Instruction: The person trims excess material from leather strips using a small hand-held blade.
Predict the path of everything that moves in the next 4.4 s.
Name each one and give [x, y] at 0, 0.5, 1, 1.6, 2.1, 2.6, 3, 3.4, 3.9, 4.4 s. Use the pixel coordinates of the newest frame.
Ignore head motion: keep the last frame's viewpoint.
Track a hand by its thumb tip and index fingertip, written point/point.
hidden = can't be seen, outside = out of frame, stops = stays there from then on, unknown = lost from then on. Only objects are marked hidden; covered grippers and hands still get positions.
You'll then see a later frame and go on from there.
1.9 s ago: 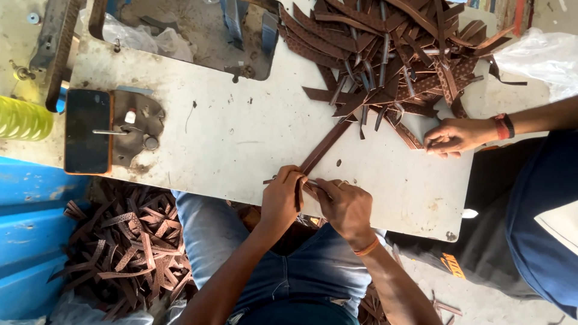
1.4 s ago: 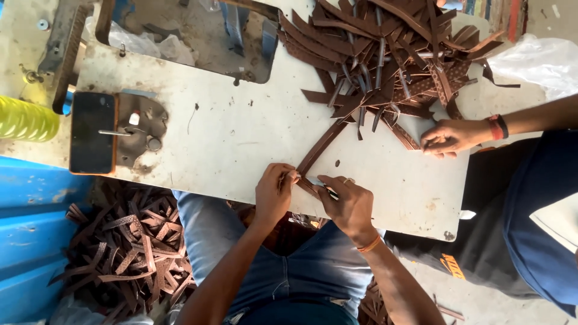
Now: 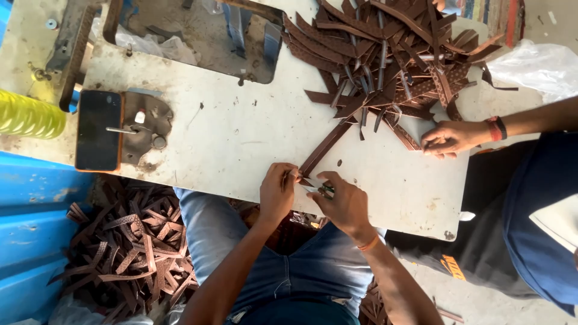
small metal thread snips: [321, 189] [320, 186] [313, 185] [323, 185] [318, 198] [298, 191] [357, 183] [362, 183] [369, 182] [377, 181]
V-shaped brown leather strap: [312, 161] [310, 161] [315, 170] [314, 165] [255, 183] [275, 189] [332, 170] [88, 316] hidden hidden
left hand: [295, 169]/[297, 171] [287, 170]/[287, 173] [289, 174]/[290, 176] [286, 173]/[287, 176] [226, 190]/[230, 187] [259, 196]/[261, 198] [189, 203]/[200, 204] [279, 217]/[278, 217] [286, 215]/[282, 215] [305, 214]/[313, 213]
right hand: [309, 192]/[320, 176] [314, 190]/[322, 176] [311, 187]/[315, 182] [314, 190]/[324, 182] [307, 199]/[312, 185] [290, 192]/[288, 182] [341, 178]/[341, 174] [236, 218]/[222, 211] [349, 80]/[352, 62] [365, 171]/[355, 177]

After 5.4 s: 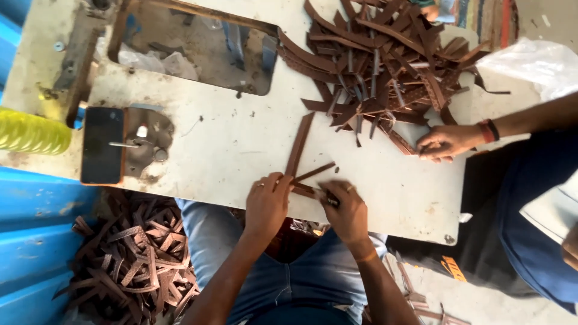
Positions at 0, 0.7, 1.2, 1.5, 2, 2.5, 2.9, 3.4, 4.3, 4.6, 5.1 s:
small metal thread snips: [327, 197] [312, 194] [324, 196] [322, 197] [330, 192] [317, 193] [315, 193] [312, 191] [310, 190] [319, 197] [322, 193]
V-shaped brown leather strap: [293, 172] [304, 168] [307, 169] [306, 168] [305, 171] [309, 175] [309, 174] [305, 174] stops
left hand: [291, 186]/[288, 178] [299, 197]/[296, 182] [307, 188]/[303, 182] [305, 182]/[301, 179] [297, 186]/[298, 184] [300, 188]/[301, 186] [300, 189]/[302, 188] [302, 190]/[302, 188] [295, 190]/[297, 187] [295, 189]/[296, 188] [292, 188]/[292, 187]
right hand: [321, 199]/[323, 184] [297, 198]/[303, 192] [321, 198]/[323, 188] [322, 199]/[322, 188] [322, 194]/[327, 176] [322, 196]/[320, 186] [323, 194]/[317, 189] [324, 193]/[315, 188] [313, 189]/[311, 190] [315, 197]/[321, 184] [320, 195]/[325, 179]

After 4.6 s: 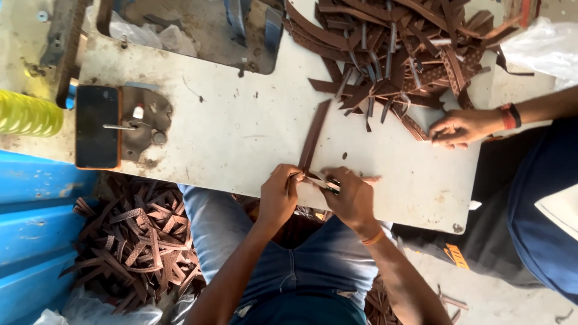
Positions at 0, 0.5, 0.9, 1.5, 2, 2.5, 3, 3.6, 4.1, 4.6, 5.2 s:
small metal thread snips: [323, 183] [327, 180] [313, 178] [314, 178] [318, 179] [317, 178] [319, 181] [322, 178] [322, 181] [315, 184] [327, 182]
right hand: [319, 184]/[326, 170] [324, 182]/[330, 166] [322, 183]/[318, 175] [319, 181]/[316, 174] [319, 182]/[316, 169] [312, 179]/[312, 174] [316, 185]/[320, 174] [320, 181]/[319, 173] [321, 184]/[327, 177] [316, 187]/[315, 177] [321, 187]/[327, 172]

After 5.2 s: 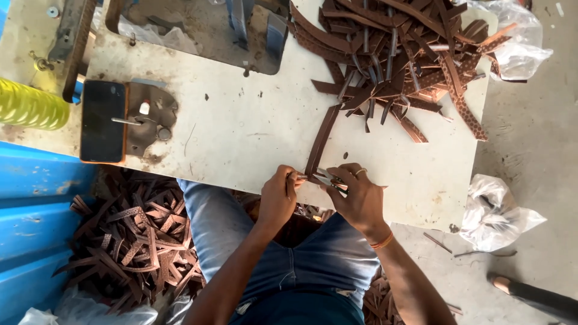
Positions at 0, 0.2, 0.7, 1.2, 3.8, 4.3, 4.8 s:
small metal thread snips: [331, 181] [324, 182] [331, 178] [345, 195] hidden [411, 178] [313, 190]
V-shaped brown leather strap: [312, 163] [314, 163] [317, 161] [327, 172] hidden hidden hidden
V-shaped brown leather strap: hidden hidden hidden hidden hidden [382, 170] [266, 182]
left hand: [293, 174]/[294, 177] [295, 174]/[297, 176] [295, 174]/[296, 176] [269, 227]/[271, 230] unknown
right hand: [324, 186]/[330, 172] [322, 187]/[324, 173] [324, 179]/[326, 172] [340, 196]/[338, 188] unknown

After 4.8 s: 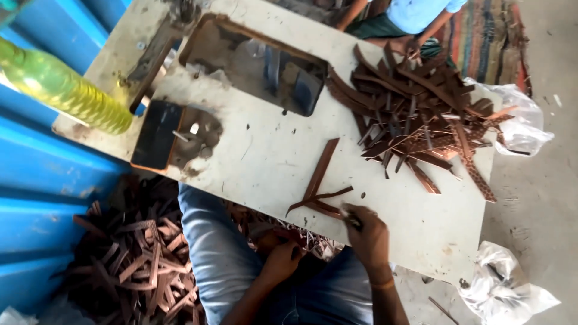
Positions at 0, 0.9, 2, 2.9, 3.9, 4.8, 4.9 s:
small metal thread snips: [350, 218] [380, 242] [371, 257] [365, 243] [364, 245] [365, 238] [367, 239]
V-shaped brown leather strap: [312, 194] [353, 219] [358, 229] [361, 224] stops
left hand: [306, 252]/[300, 250] [348, 235]/[346, 227] [349, 232]/[345, 230] [349, 231]/[348, 230] [349, 229]/[346, 228] stops
right hand: [341, 217]/[345, 206] [379, 243]/[381, 230] [364, 254]/[371, 242] [366, 251]/[370, 240] [366, 245]/[367, 238] stops

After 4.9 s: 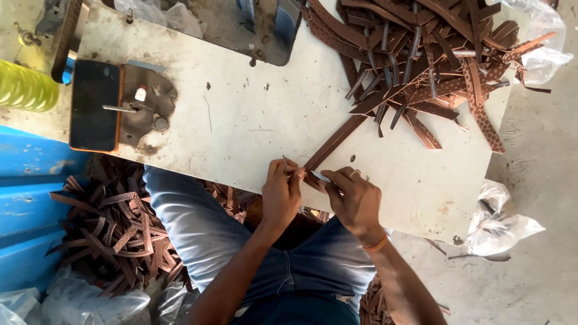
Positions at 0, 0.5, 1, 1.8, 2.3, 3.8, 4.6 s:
small metal thread snips: [323, 179] [319, 181] [332, 183] [318, 182] [324, 180] [274, 230] [440, 116]
V-shaped brown leather strap: [314, 162] [313, 164] [313, 163] [313, 162] [312, 162] [257, 193] hidden
left hand: [299, 171]/[298, 172] [301, 171]/[300, 170] [296, 167]/[296, 172] [294, 168]/[291, 168] [295, 169]/[292, 167] [272, 227]/[268, 231] [281, 200]/[276, 197]
right hand: [324, 182]/[324, 175] [321, 184]/[320, 176] [319, 185]/[325, 175] [320, 188]/[324, 177] [322, 184]/[327, 175] [271, 238]/[259, 217] [416, 104]/[422, 109]

